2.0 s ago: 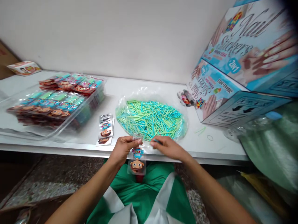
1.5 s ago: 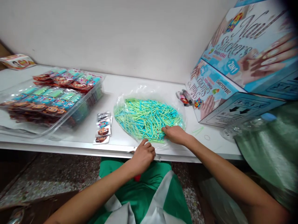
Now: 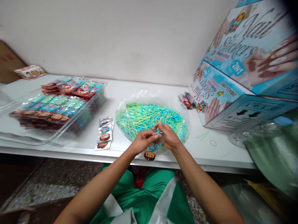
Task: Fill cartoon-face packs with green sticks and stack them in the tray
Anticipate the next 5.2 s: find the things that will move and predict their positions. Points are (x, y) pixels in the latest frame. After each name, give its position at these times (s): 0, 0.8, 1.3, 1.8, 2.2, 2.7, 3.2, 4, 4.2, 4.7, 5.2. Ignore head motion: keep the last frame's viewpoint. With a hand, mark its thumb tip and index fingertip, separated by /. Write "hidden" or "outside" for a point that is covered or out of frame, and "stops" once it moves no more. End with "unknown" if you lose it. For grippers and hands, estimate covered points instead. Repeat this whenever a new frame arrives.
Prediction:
clear cartoon-face pack: (152, 146) (142, 138) (139, 143) (148, 145) (142, 163) (143, 161) (144, 161) (145, 166) stops
small bunch of green sticks: (160, 123) (152, 133) (151, 136) (151, 141) (148, 142) (147, 138) (150, 139) (149, 145) stops
left hand: (160, 137)/(161, 139) (148, 138)/(148, 139) (147, 139)/(145, 141) (150, 146)/(150, 144) (154, 145)/(154, 148) (151, 142)/(151, 145) (151, 142)/(152, 146) (152, 144)/(154, 148) (152, 144)/(154, 150) (152, 144)/(154, 151) (151, 145)/(153, 153)
right hand: (160, 122)/(156, 127) (153, 138)/(158, 140) (153, 140)/(157, 142) (155, 145)/(149, 139) (147, 136)/(148, 138) (151, 136)/(152, 139) (154, 136)/(152, 137) (152, 137)/(152, 138) (153, 139)/(153, 140) (153, 135)/(151, 135) (152, 136)/(150, 134)

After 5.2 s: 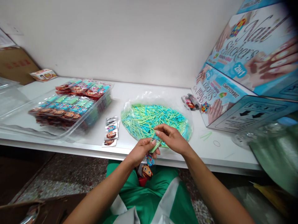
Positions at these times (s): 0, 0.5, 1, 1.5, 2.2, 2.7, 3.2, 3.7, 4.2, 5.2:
clear cartoon-face pack: (149, 161) (147, 151) (147, 144) (72, 98) hidden hidden hidden hidden hidden hidden
clear cartoon-face pack: hidden hidden hidden hidden (109, 129) (109, 129) (109, 130) (130, 141) (141, 155) (140, 153)
small bunch of green sticks: (155, 143) (150, 137) (147, 137) (74, 91) hidden hidden hidden hidden hidden hidden
left hand: (157, 141)/(158, 149) (151, 137)/(152, 138) (150, 144)/(149, 140) (77, 96)/(69, 84) (92, 109)/(91, 108) unknown
right hand: (158, 133)/(155, 131) (157, 136)/(156, 124) (156, 134)/(157, 118) (159, 130)/(158, 121) (157, 133)/(155, 129) (159, 136)/(156, 133) (159, 138)/(155, 134) (145, 140)/(145, 135) (162, 141)/(161, 143) (166, 116)/(167, 117)

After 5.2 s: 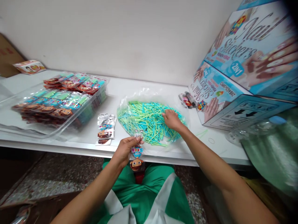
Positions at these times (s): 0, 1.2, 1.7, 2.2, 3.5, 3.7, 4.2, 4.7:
clear cartoon-face pack: (136, 153) (131, 150) (135, 146) (157, 138) (147, 140) (146, 142) (142, 150) (139, 145)
small bunch of blue-green sticks: hidden (162, 113) (162, 112) (161, 114) (163, 121) (161, 121) (156, 128) (155, 133)
left hand: (141, 138)/(142, 139) (136, 135)/(138, 136) (139, 132)/(140, 134) (160, 128)/(162, 128) (153, 130)/(154, 131) (153, 131)/(153, 132) (152, 136)/(153, 138) (150, 138)/(148, 140)
right hand: (163, 114)/(164, 115) (159, 114)/(163, 117) (159, 113)/(165, 118) (161, 110)/(160, 115) (159, 123)/(162, 130) (159, 126)/(162, 130) (156, 133)/(159, 136) (156, 139)/(161, 143)

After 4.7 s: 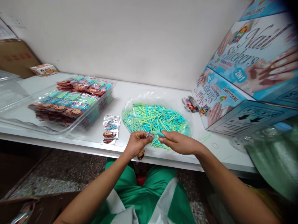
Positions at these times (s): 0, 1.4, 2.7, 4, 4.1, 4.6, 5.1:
clear cartoon-face pack: (144, 144) (146, 142) (152, 146) (150, 163) (150, 164) (150, 166) (149, 167)
small bunch of blue-green sticks: (160, 134) (157, 141) stops
left hand: (154, 138)/(152, 140) (153, 142)/(152, 144) (157, 147)/(157, 149) (157, 144)/(159, 146) (157, 144)/(160, 146) stops
right hand: (160, 140)/(165, 144) (159, 147)/(163, 147) (161, 147)/(156, 141) (158, 136)/(158, 137) (159, 136)/(159, 138) (158, 135)/(158, 137) (160, 136)/(158, 132)

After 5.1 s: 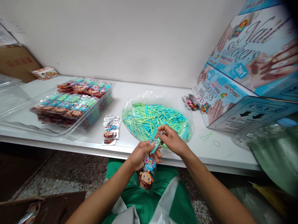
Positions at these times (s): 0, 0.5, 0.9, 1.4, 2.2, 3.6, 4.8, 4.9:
clear cartoon-face pack: (149, 166) (149, 165) (149, 164) (147, 154) (150, 140) hidden hidden hidden
clear cartoon-face pack: (111, 129) (111, 129) (111, 129) (111, 129) (111, 129) (111, 129) (140, 156) (141, 155)
small bunch of blue-green sticks: (155, 142) (155, 142) (155, 142) (150, 139) (150, 136) hidden hidden hidden
left hand: (155, 144)/(159, 148) (156, 145)/(160, 149) (156, 144)/(159, 149) (153, 140)/(154, 139) (152, 144)/(151, 140) (107, 126)/(105, 126) (148, 143)/(145, 144) (148, 142)/(145, 143)
right hand: (159, 135)/(157, 131) (158, 135)/(158, 136) (160, 137)/(155, 130) (157, 137)/(154, 124) (161, 131)/(160, 116) (162, 135)/(158, 131) (167, 125)/(170, 128) (164, 123)/(169, 126)

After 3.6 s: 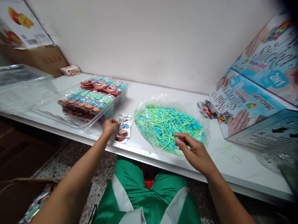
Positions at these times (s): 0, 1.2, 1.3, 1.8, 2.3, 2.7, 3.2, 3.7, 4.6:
clear cartoon-face pack: (124, 127) (151, 159) (152, 158) (151, 158) (151, 156) (156, 151) (156, 144) (156, 147) (164, 141)
small bunch of green sticks: hidden hidden hidden hidden hidden hidden hidden (177, 122) (173, 133)
left hand: (120, 123)/(118, 123) (161, 147)/(158, 147) (161, 146)/(158, 146) (161, 146)/(158, 146) (161, 144)/(157, 144) (167, 139)/(163, 139) (166, 133)/(163, 132) (165, 136)/(162, 135) (170, 130)/(168, 129)
right hand: (178, 141)/(173, 136) (181, 130)/(183, 134) (177, 128)/(182, 132) (176, 134)/(178, 131) (180, 126)/(182, 127) (180, 121)/(181, 122) (181, 126)/(181, 128) (175, 121)/(176, 124) (174, 138)/(174, 139)

